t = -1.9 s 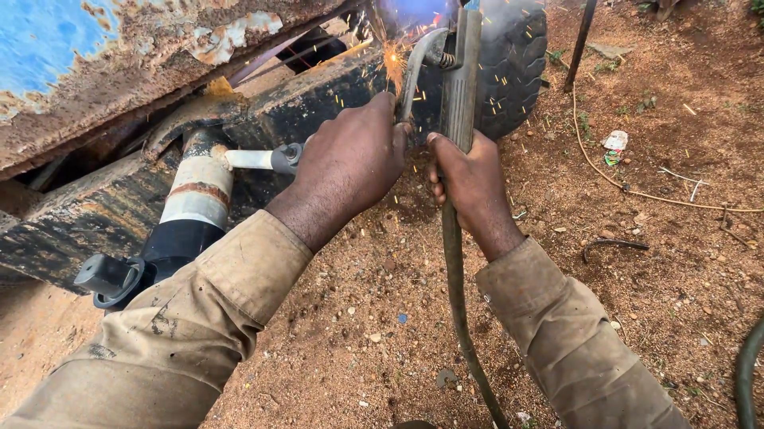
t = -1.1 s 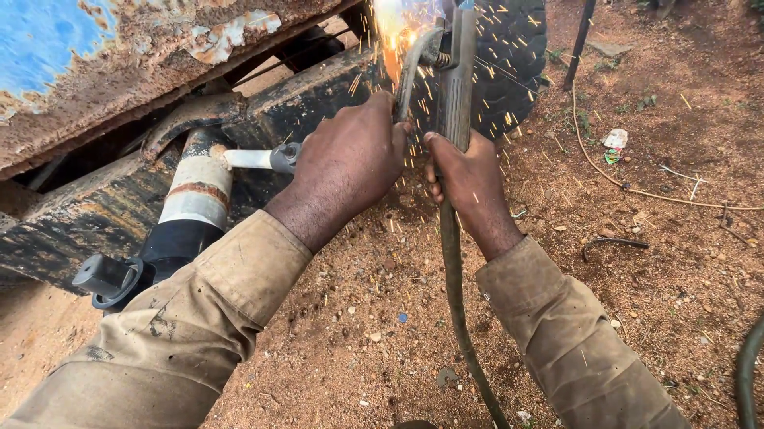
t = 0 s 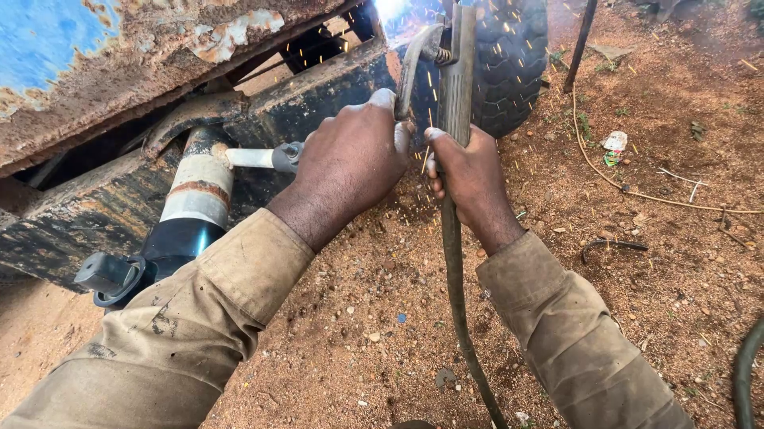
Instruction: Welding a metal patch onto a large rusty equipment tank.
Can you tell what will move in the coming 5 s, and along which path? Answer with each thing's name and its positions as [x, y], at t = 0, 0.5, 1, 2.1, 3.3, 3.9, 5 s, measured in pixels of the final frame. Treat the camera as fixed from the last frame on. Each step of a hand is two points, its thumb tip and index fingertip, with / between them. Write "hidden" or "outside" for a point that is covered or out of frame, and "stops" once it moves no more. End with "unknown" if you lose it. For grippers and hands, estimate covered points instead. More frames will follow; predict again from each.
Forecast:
welding electrode holder with cable: [455, 85] [452, 84] [451, 81] [448, 77] [444, 77] [442, 77] [436, 75]
left hand: [403, 135]/[381, 125] [402, 130]/[380, 123] [400, 132]/[379, 120] [399, 132]/[379, 121] [402, 133]/[376, 143] [401, 132]/[374, 135] [427, 161]/[402, 134]
right hand: [428, 132]/[433, 142] [428, 131]/[433, 143] [427, 128]/[430, 137] [424, 124]/[431, 136] [423, 124]/[428, 137] [421, 121]/[426, 135] [422, 117]/[420, 129]

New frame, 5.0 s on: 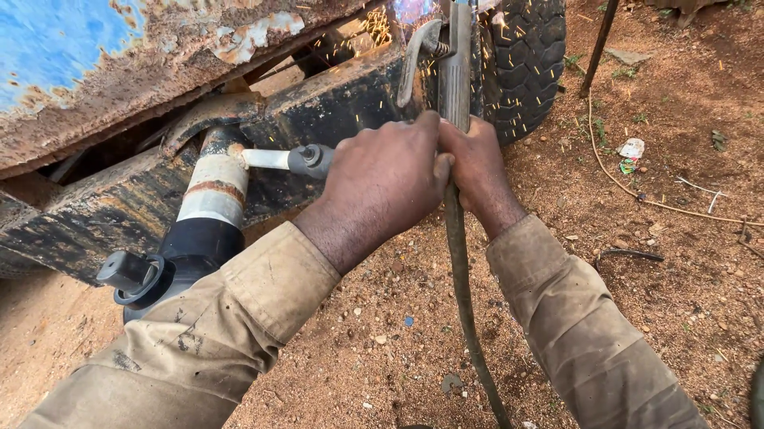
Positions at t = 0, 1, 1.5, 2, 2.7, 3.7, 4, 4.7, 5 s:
welding electrode holder with cable: [454, 77] [450, 77] [449, 77] [446, 75] [444, 74] [440, 74] [439, 73] [450, 90] [431, 81]
left hand: [443, 165]/[418, 137] [453, 207]/[438, 130] [451, 209]/[445, 128] [448, 212]/[467, 147] [447, 217]/[462, 144] [445, 217]/[461, 147] [449, 217]/[457, 143] [447, 208]/[439, 164] [434, 203]/[416, 155]
right hand: [438, 120]/[435, 131] [439, 117]/[433, 132] [438, 117]/[436, 136] [434, 117]/[430, 136] [428, 114]/[426, 128] [424, 116]/[423, 129] [425, 113]/[423, 131] [415, 125]/[408, 142] [399, 136]/[398, 137]

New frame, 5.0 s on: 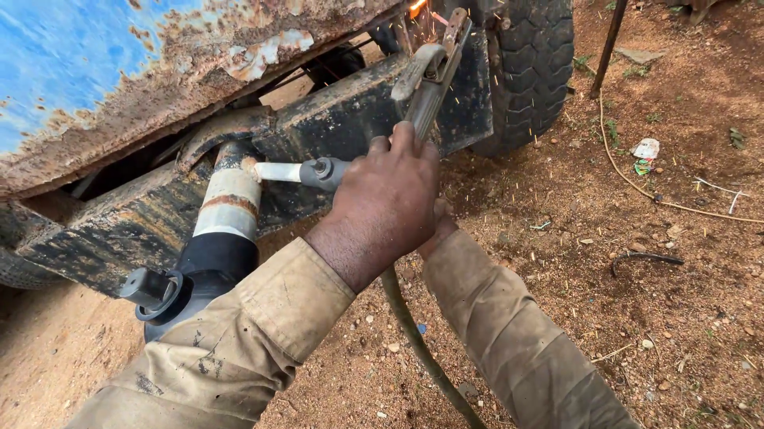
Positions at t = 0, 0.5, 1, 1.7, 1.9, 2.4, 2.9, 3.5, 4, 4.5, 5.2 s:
welding electrode holder with cable: [430, 89] [415, 81] [411, 82] [411, 79] [409, 80] [525, 206] [624, 353] [545, 375] [540, 372] [565, 395] [495, 411]
long white welding rod: hidden hidden hidden hidden hidden hidden outside outside outside [544, 349] [402, 392]
left hand: [434, 211]/[415, 163] [428, 207]/[411, 135] [427, 209]/[413, 128] [427, 202]/[413, 135] [429, 205]/[410, 135] [427, 200]/[409, 196] [479, 217]/[478, 207] [568, 309]/[553, 291] outside/[726, 409] [486, 417]/[500, 407] outside
right hand: [399, 144]/[398, 145] [410, 122]/[384, 121] [403, 118]/[385, 139] [401, 114]/[384, 130] [397, 118]/[381, 129] [500, 251]/[507, 242] [658, 378]/[616, 348] outside outside outside/[552, 401] outside/[509, 405]

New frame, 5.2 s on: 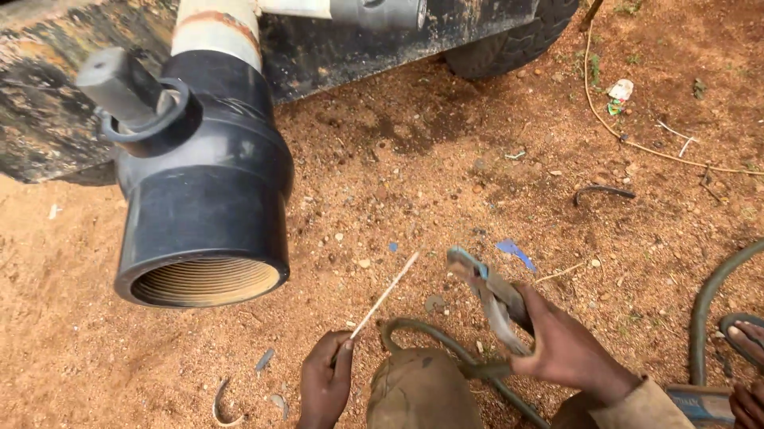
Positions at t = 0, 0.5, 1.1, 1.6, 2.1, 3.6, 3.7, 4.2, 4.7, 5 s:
welding electrode holder with cable: [499, 296] [511, 347] [510, 352] [593, 318] [677, 284] [680, 33] [681, 33] [695, 35] [666, 37] [669, 34]
long white welding rod: [384, 296] [389, 353] [389, 354] [377, 334] [516, 175] outside outside outside outside outside
left hand: [350, 341]/[357, 341] [331, 363]/[333, 355] [326, 361]/[330, 353] [319, 328]/[301, 329] [403, 219]/[391, 202] [335, 80]/[305, 108] stops
right hand: [502, 356]/[510, 291] [534, 411]/[535, 329] [530, 418]/[532, 332] unknown

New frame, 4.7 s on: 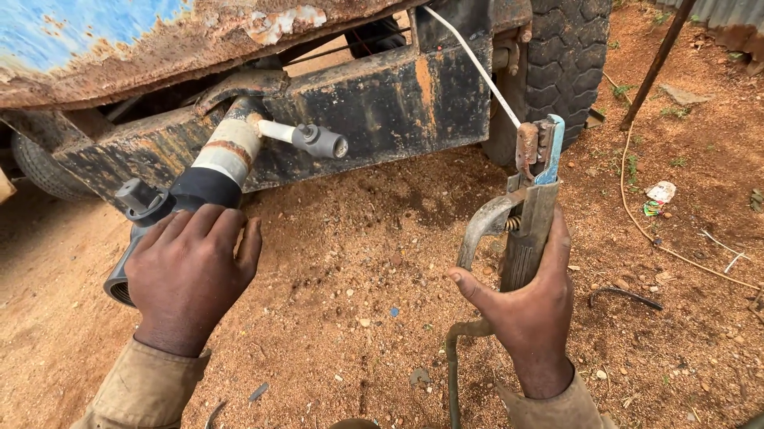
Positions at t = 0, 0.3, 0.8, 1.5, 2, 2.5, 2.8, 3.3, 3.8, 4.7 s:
welding electrode holder with cable: [532, 207] [534, 206] [534, 205] [526, 203] [525, 199] [523, 199] [521, 195] [519, 194] [517, 191] [507, 177]
long white welding rod: [476, 61] [477, 63] [479, 62] [479, 70] [476, 66] [479, 76] [474, 67] [476, 73] [473, 69] [458, 52]
right hand: [451, 273]/[552, 206] [453, 270]/[553, 206] [455, 269]/[549, 206] [449, 270]/[548, 201] [448, 265]/[544, 198] [448, 264]/[543, 198] [445, 263]/[542, 194] [445, 263]/[542, 194] [445, 258]/[540, 190] [440, 246]/[533, 172]

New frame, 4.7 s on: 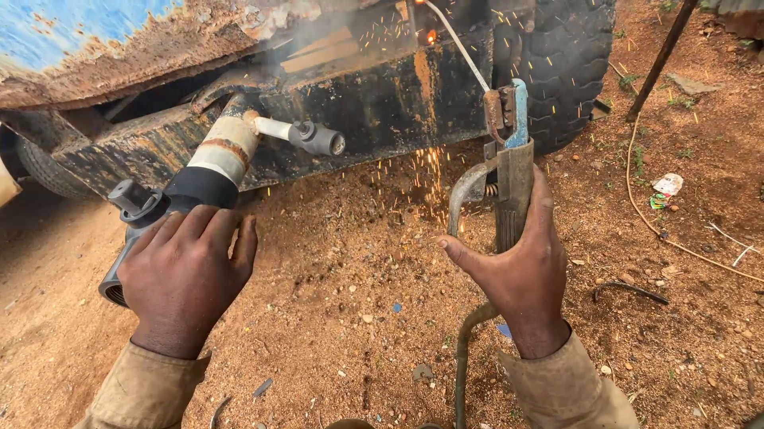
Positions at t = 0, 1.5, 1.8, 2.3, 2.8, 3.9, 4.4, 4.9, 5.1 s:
welding electrode holder with cable: [511, 173] [518, 176] [514, 174] [580, 301] [552, 324] [407, 198] [388, 180] [398, 176] [398, 184]
long white welding rod: [460, 43] [466, 50] [465, 51] [556, 123] [485, 178] [350, 62] [340, 57] stops
left hand: [248, 217]/[225, 234] [246, 216]/[225, 233] [246, 216]/[226, 236] [243, 218]/[222, 246] [218, 252]/[219, 224] [169, 312]/[200, 293] [156, 302]/[189, 280] stops
right hand: [442, 244]/[538, 167] [442, 248]/[538, 173] [440, 246]/[533, 168] [490, 344]/[592, 296] [480, 386]/[569, 330] [417, 258]/[437, 203] [403, 240]/[424, 191] [413, 241]/[437, 192] [412, 250]/[442, 198]

